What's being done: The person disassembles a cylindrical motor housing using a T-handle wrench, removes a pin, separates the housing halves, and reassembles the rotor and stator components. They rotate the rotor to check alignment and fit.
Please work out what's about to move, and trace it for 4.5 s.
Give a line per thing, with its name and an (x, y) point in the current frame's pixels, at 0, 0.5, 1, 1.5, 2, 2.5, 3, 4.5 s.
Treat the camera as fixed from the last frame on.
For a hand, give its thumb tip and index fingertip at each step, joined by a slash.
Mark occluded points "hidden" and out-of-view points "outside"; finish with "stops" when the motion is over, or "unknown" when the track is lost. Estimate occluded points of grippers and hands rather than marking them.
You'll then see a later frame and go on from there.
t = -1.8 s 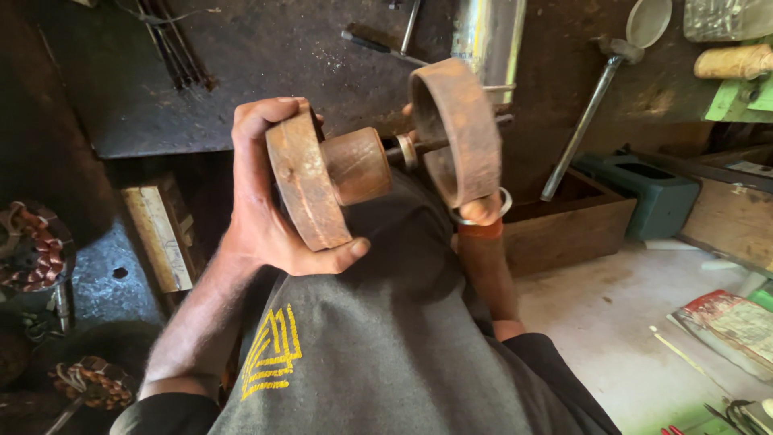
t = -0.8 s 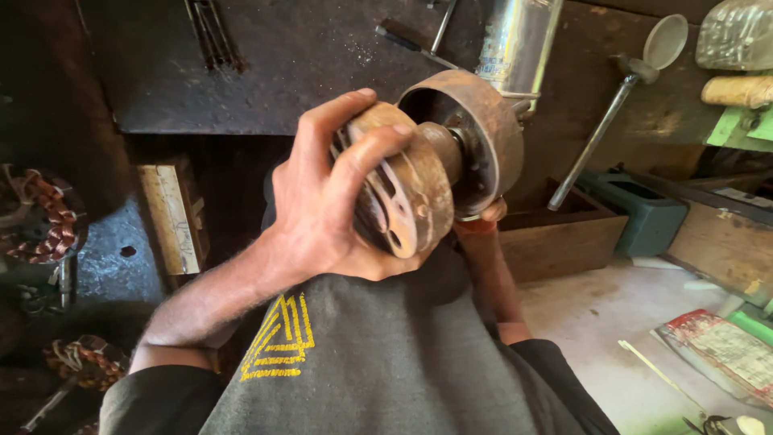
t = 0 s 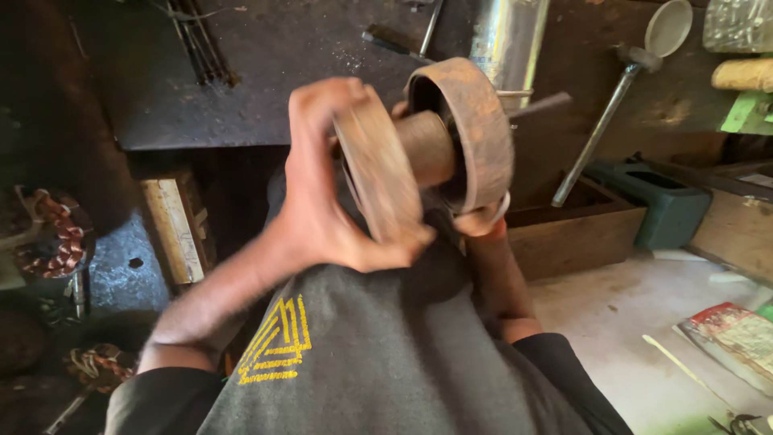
rusty motor end cover with shaft hole: (465, 135) (411, 155) (414, 150) (437, 134) (416, 147) (393, 104) (390, 101) (382, 92)
rusty motor end cover with vent slots: (377, 172) (317, 145) (324, 147) (351, 139) (334, 138) (340, 101) hidden hidden
motor rotor with shaft and bearing: (423, 149) (438, 166) (455, 158) (392, 139) (362, 144) (415, 110) (405, 106) (407, 100)
left hand: (415, 229)/(350, 92) (307, 159)/(358, 119) (323, 174)/(363, 105) (377, 203)/(354, 80) (341, 179)/(372, 83) (348, 132)/(329, 53) (394, 152)/(357, 51) (385, 126)/(378, 62)
right hand: (440, 222)/(464, 84) (374, 232)/(463, 91) (383, 228)/(458, 101) (434, 218)/(470, 81) (454, 236)/(501, 120) (359, 150)/(425, 76) (354, 147)/(412, 68) (353, 141)/(392, 58)

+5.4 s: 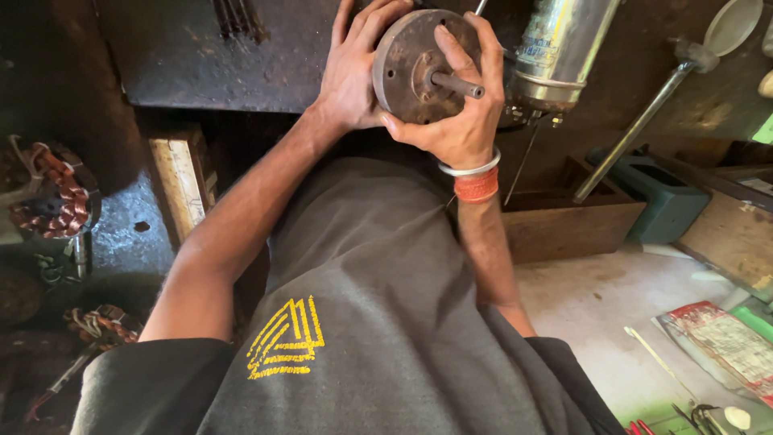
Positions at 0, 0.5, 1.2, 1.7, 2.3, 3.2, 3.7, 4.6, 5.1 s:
rusty motor end cover with shaft hole: (425, 69) (430, 73) (427, 75) (427, 74) (430, 74) (435, 74) (430, 70) (447, 72) (608, 176)
motor rotor with shaft and bearing: (447, 81) (449, 84) (447, 85) (448, 85) (450, 85) (455, 85) hidden hidden (501, 32)
left hand: (421, 111)/(417, 23) (419, 106)/(418, 24) (419, 95)/(417, 24) (418, 96)/(418, 29) (419, 95)/(418, 30) (420, 96)/(421, 32) (407, 110)/(420, 29) (469, 109)/(401, 24) (509, 245)/(576, 222)
right hand: (386, 113)/(442, 29) (454, 129)/(524, 39) (390, 114)/(471, 33) (388, 116)/(468, 36) (390, 115)/(469, 39) (389, 116)/(464, 51) (412, 135)/(489, 27) (447, 99)/(469, 38) (701, 246)/(656, 160)

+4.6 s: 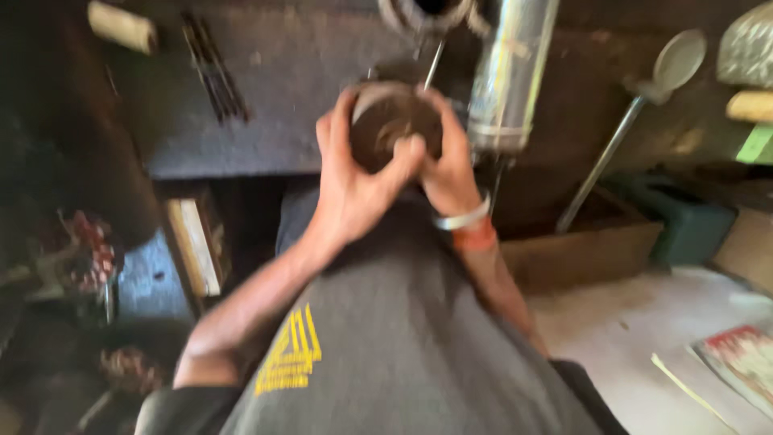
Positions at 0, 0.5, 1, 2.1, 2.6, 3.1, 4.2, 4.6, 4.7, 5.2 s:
rusty motor end cover with shaft hole: (395, 126) (541, 196) (597, 85) (575, 90) stops
rusty motor end cover with vent slots: hidden (393, 97) (376, 107) (382, 104) (369, 100) stops
motor rotor with shaft and bearing: hidden (397, 105) (378, 122) (384, 122) (375, 120) stops
left hand: (418, 155)/(353, 92) (427, 277)/(480, 253) (386, 147)/(372, 89) (400, 139)/(383, 89) (392, 137)/(377, 87) stops
right hand: (400, 148)/(420, 92) (629, 264)/(579, 187) (587, 87)/(614, 108) (403, 157)/(429, 121) (389, 144)/(418, 108) (368, 127)/(390, 109) (368, 131)/(386, 110) (367, 131)/(385, 112) (367, 131)/(385, 112) (368, 142)/(400, 114)

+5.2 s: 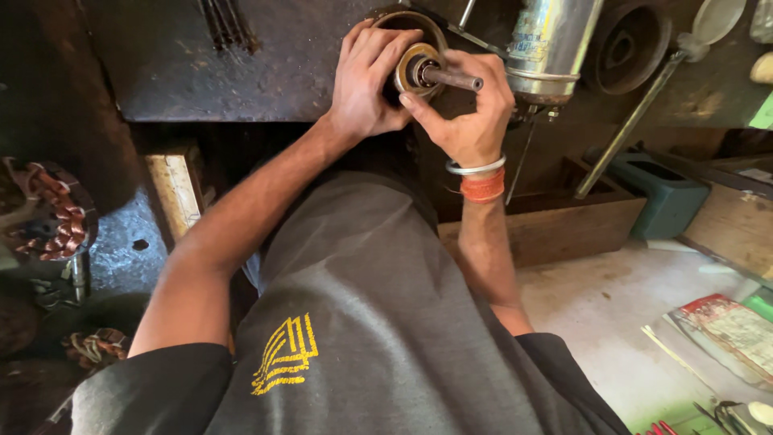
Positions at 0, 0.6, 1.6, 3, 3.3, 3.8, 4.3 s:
rusty motor end cover with vent slots: (406, 46) (406, 46) (414, 50) (392, 69) (371, 80) (408, 155) (424, 150)
motor rotor with shaft and bearing: (418, 71) (418, 69) (425, 71) (427, 85) (410, 105) (481, 188) (485, 190)
left hand: (414, 93)/(416, 30) (415, 90)/(416, 31) (418, 93)/(421, 31) (326, 108)/(390, 52) (348, 132)/(385, 43) (395, 234)/(403, 63) (407, 231)/(424, 58)
right hand: (405, 94)/(447, 62) (411, 81)/(434, 54) (412, 76)/(438, 51) (525, 112)/(531, 99) (505, 158)/(521, 139) (508, 150)/(470, 154) (509, 189)/(494, 184)

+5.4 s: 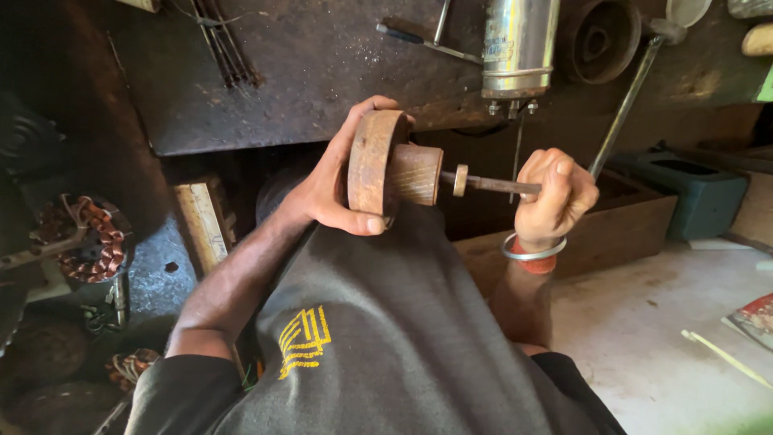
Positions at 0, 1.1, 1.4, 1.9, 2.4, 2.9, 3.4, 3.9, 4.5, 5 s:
rusty motor end cover with vent slots: (376, 169) (372, 158) (373, 164) (371, 161) (378, 155) (381, 161) (395, 153) (389, 148) (384, 143) (390, 152)
motor rotor with shaft and bearing: (415, 174) (412, 167) (413, 172) (415, 168) (430, 161) (433, 171) (447, 158) (449, 162) (444, 156) (450, 166)
left hand: (378, 224)/(389, 100) (372, 214)/(391, 96) (374, 220)/(390, 100) (372, 217)/(390, 98) (388, 218)/(396, 93) (389, 224)/(409, 100) (403, 245)/(400, 73) (398, 225)/(413, 80) (388, 218)/(431, 127) (393, 231)/(421, 67)
right hand: (560, 158)/(542, 195) (561, 164)/(538, 198) (562, 162)/(541, 197) (550, 199)/(523, 167) (397, 193)/(437, 121) (402, 203)/(439, 130) (419, 195)/(451, 120) (397, 200)/(438, 108) (399, 199)/(440, 113) (401, 204)/(439, 121)

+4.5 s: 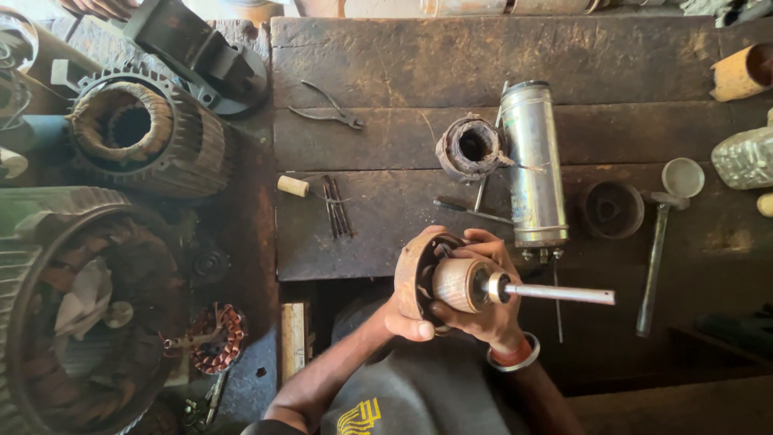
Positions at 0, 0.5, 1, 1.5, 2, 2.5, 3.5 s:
rusty motor end cover with vent slots: (425, 278) (425, 280) (407, 263) (412, 273) (417, 273) (420, 286) (416, 295)
motor rotor with shaft and bearing: (464, 284) (465, 288) (438, 259) (448, 271) (455, 273) (454, 292) (453, 299)
left hand: (427, 331)/(460, 269) (426, 334)/(445, 231) (412, 299)/(430, 229) (422, 314)/(428, 238) (426, 318)/(445, 245) (419, 341)/(449, 271) (413, 351)/(448, 323)
right hand: (429, 308)/(453, 253) (431, 312)/(453, 258) (469, 315)/(473, 287) (430, 305)/(445, 247) (434, 298)/(451, 250) (433, 315)/(447, 271) (431, 317)/(449, 269)

